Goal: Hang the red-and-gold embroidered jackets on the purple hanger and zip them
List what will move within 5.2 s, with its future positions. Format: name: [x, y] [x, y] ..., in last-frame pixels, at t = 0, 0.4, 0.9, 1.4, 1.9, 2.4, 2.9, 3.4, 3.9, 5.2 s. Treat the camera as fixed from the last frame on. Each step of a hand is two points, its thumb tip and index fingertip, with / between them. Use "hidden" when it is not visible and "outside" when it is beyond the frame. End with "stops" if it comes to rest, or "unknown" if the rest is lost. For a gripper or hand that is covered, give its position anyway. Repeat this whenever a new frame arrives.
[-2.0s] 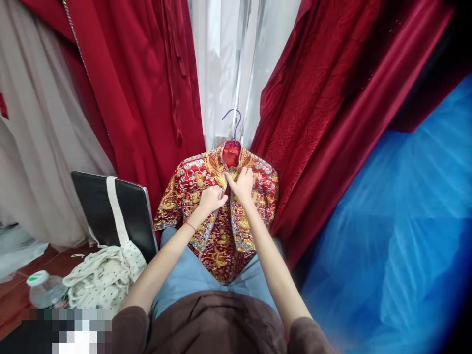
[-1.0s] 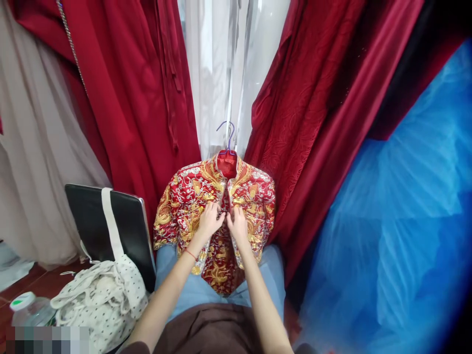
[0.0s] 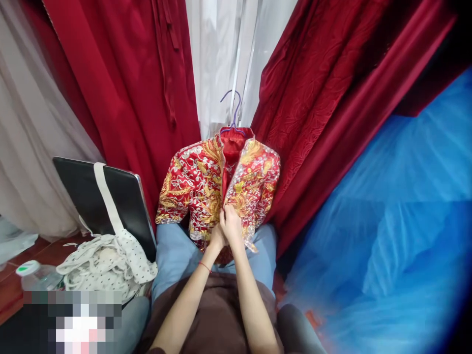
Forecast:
red-and-gold embroidered jacket: [220, 189] [220, 185] [222, 180] stops
left hand: [231, 230]/[230, 226] [211, 229]/[209, 231] [202, 231]/[202, 231] [210, 233]/[208, 233] [215, 236]/[213, 237] [213, 236]/[213, 237] [216, 238]/[215, 237] [216, 238]/[214, 235] [217, 239]/[215, 236] [212, 235]/[207, 232]
right hand: [225, 212]/[222, 215] [224, 228]/[224, 233] [218, 238]/[220, 241] [217, 237]/[219, 237] [215, 240]/[217, 240] [215, 241]/[215, 241] [216, 240]/[217, 241] [217, 241]/[218, 241] [217, 240]/[218, 241] [207, 250]/[209, 252]

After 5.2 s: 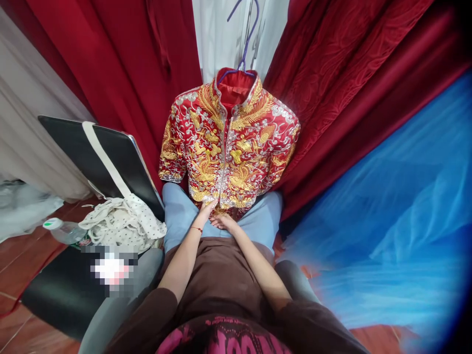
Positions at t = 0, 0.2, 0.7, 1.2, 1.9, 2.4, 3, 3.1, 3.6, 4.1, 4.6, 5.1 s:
left hand: [218, 201]/[213, 198] [219, 201]/[217, 201] [214, 197]/[212, 198] [210, 197]/[210, 197] [213, 196]/[211, 193] [218, 192]/[216, 189] [217, 187]/[216, 184] [218, 188]/[219, 186] [219, 186]/[221, 181] [223, 179]/[219, 183] [224, 160]/[225, 158] [224, 164]/[224, 162]
right hand: [213, 214]/[215, 216] [217, 202]/[219, 207] [214, 198]/[212, 202] [211, 195]/[208, 199] [214, 175]/[209, 179] [215, 179]/[211, 184] [215, 180]/[213, 185] [215, 181]/[215, 186] [216, 175]/[214, 179] [224, 146]/[222, 150] [225, 125]/[222, 132] [225, 123]/[225, 136]

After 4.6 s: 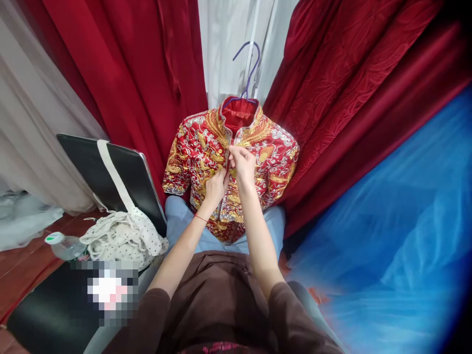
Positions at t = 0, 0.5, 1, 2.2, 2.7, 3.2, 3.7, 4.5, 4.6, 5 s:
left hand: [227, 175]/[228, 173] [228, 179]/[227, 177] [230, 172]/[226, 173] [237, 130]/[238, 133] [214, 110]/[209, 104] [207, 116]/[201, 125] [211, 111]/[207, 121] [215, 102]/[210, 112] [215, 109]/[206, 118] [205, 123]/[200, 125]
right hand: [229, 144]/[226, 150] [229, 142]/[229, 153] [235, 148]/[240, 157] [231, 138]/[231, 149] [274, 133]/[286, 129] [278, 144]/[284, 141] [259, 129]/[263, 121] [260, 103]/[260, 113] [256, 110]/[260, 117] [275, 139]/[282, 135]

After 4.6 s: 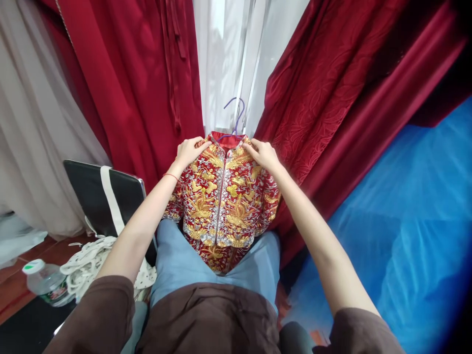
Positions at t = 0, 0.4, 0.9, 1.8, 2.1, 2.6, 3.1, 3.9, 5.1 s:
left hand: [209, 143]/[202, 148] [201, 153]/[197, 154] [175, 176]/[175, 184] [173, 184]/[175, 187] [167, 172]/[170, 179] [176, 168]/[177, 173] [201, 159]/[190, 147] [219, 155]/[215, 153] [215, 150]/[214, 151]
right hand: [244, 144]/[249, 149] [261, 169]/[268, 165] [268, 210]/[273, 213] [260, 180]/[263, 177] [240, 164]/[250, 146] [242, 168]/[252, 150] [228, 168]/[228, 163] [229, 173]/[227, 172] [228, 184]/[226, 188]

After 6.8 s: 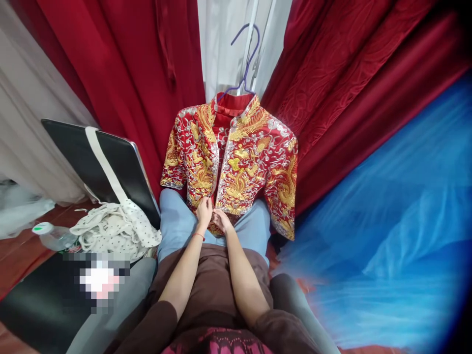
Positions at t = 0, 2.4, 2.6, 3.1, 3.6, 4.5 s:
red-and-gold embroidered jacket: [229, 159] [251, 166] [250, 168] [259, 169] [276, 173] [274, 185]
red embroidered skirt: [215, 226] [215, 226] [205, 175] [208, 176] [218, 172] [218, 175]
left hand: [208, 199]/[210, 202] [186, 100]/[188, 113] [210, 97]/[209, 110] [217, 98]/[219, 108] [214, 97]/[216, 107] [242, 117]/[244, 106]
right hand: [214, 209]/[215, 212] [229, 107]/[220, 89] [235, 118]/[226, 106] [266, 118]/[262, 118] [303, 127]/[310, 126] [292, 137]/[297, 140]

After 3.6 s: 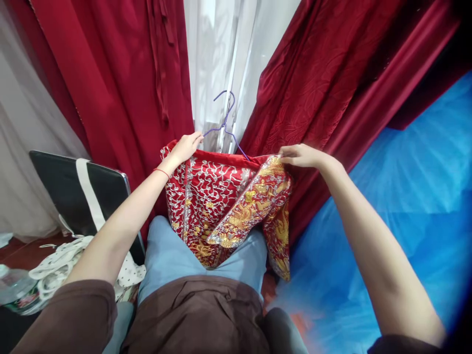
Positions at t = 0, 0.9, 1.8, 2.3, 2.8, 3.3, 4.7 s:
red-and-gold embroidered jacket: [258, 202] [256, 214] [264, 223] [247, 261] [338, 241] [290, 193] [181, 260]
red embroidered skirt: [204, 202] [204, 204] [202, 204] [203, 206] [202, 207] [204, 213] [226, 188]
left hand: [202, 137]/[204, 144] [225, 154]/[227, 145] [242, 181]/[238, 177] [223, 171]/[215, 178] [215, 173]/[211, 178] [244, 141]/[248, 150] [141, 181]/[114, 161]
right hand: [275, 163]/[281, 162] [266, 173]/[271, 174] [281, 162]/[288, 163] [247, 234]/[255, 232] [389, 152]/[366, 172] [346, 67]/[342, 65] [245, 171]/[247, 168]

